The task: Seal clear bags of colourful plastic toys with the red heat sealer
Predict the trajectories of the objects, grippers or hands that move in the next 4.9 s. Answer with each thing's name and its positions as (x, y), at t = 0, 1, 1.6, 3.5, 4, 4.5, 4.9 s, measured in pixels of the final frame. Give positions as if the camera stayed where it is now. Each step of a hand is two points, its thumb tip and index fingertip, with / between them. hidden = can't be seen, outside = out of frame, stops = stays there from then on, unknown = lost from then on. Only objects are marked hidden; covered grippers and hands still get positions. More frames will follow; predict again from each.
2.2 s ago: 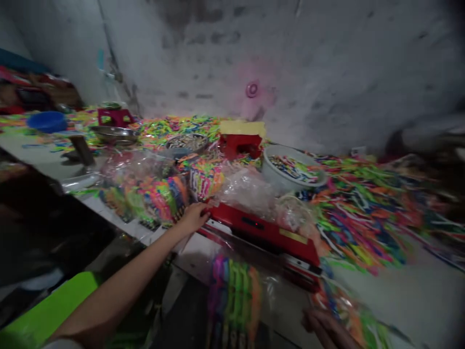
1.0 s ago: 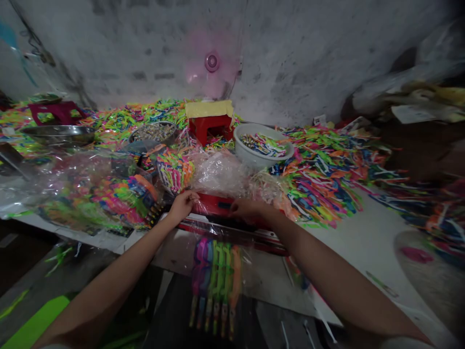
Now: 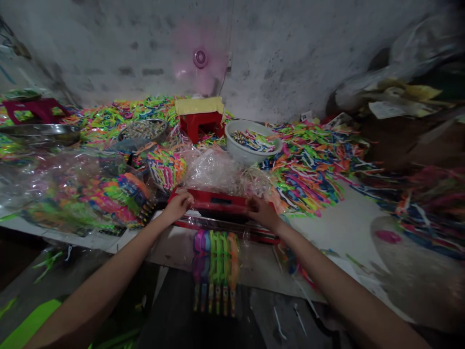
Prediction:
clear bag of colourful toys (purple, green, orange): (215, 267) (215, 264) (213, 263) (164, 310) outside outside outside
left hand: (192, 199)/(192, 205) (199, 222)/(204, 226) (187, 273)/(184, 262) outside/(73, 348) outside outside (23, 244)/(1, 224)
right hand: (243, 212)/(242, 206) (236, 235)/(233, 229) (237, 234)/(233, 228) (197, 303)/(200, 274) outside outside outside

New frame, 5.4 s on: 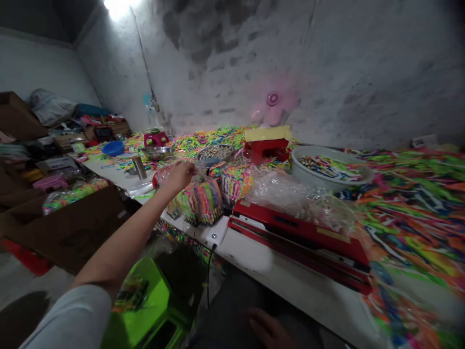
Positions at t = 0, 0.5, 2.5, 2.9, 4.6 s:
clear bag of colourful toys (pink, green, blue, orange): (200, 199) (200, 248) (283, 318) (274, 295) (281, 288)
left hand: (192, 171)/(195, 173) (198, 175)/(199, 183) (257, 238)/(264, 238) (256, 233)/(262, 234) (261, 235)/(260, 237)
right hand: (250, 316)/(240, 312) (249, 224)/(244, 206) (333, 279)/(322, 279) (326, 263)/(313, 265) (329, 263)/(324, 271)

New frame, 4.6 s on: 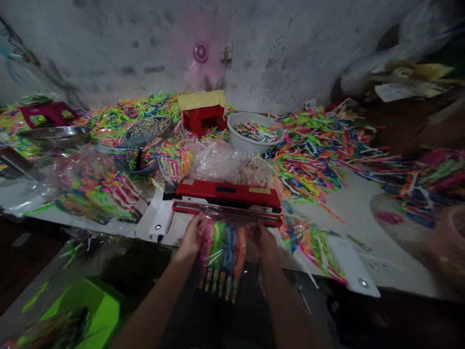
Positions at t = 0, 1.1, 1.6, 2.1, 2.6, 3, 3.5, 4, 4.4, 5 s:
clear bag of colourful toys (pink, green, blue, orange): (224, 254) (223, 253) (222, 254) (222, 253) (221, 247) (219, 249) (219, 242) stops
left hand: (203, 213)/(203, 215) (199, 185)/(193, 187) unknown
right hand: (256, 218)/(254, 225) (253, 219)/(252, 222) (253, 220)/(252, 221) (257, 204)/(257, 206) (214, 198)/(219, 198) (252, 197)/(252, 198) (251, 221)/(239, 210) (245, 218)/(237, 211) stops

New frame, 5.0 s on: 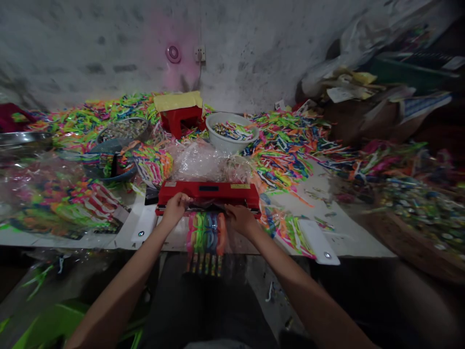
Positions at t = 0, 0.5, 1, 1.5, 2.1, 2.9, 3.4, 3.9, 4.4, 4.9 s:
crumpled clear plastic scraps: (198, 162) (198, 162) (198, 162) (198, 162) (198, 162) (200, 161) (194, 156) (204, 158) (207, 159) (211, 161)
left hand: (185, 196)/(187, 201) (190, 195)/(191, 201) (186, 191)/(189, 196) (188, 199)/(192, 203) (185, 201)/(191, 202) (191, 198)/(194, 191) (188, 176)/(193, 170) (190, 155)/(190, 156) (190, 163)/(191, 163) (194, 172)/(196, 170)
right hand: (229, 213)/(223, 208) (228, 212)/(224, 208) (230, 205)/(226, 206) (228, 211)/(225, 213) (228, 212)/(225, 212) (218, 183)/(221, 165) unknown

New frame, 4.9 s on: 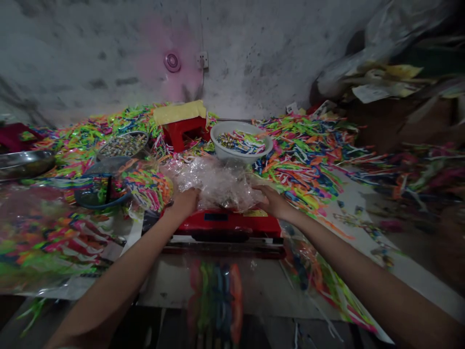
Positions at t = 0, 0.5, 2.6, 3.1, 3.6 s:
crumpled clear plastic scraps: (218, 185) (214, 187) (212, 187) (211, 187) (213, 177)
long pale yellow strip: hidden hidden (312, 67) (272, 159) (248, 213)
left hand: (198, 197)/(200, 193) (196, 205)/(198, 203) (202, 184)/(209, 179) (216, 175)/(221, 174) (208, 149)/(215, 142)
right hand: (256, 202)/(249, 188) (249, 211)/(243, 210) outside/(384, 8) unknown

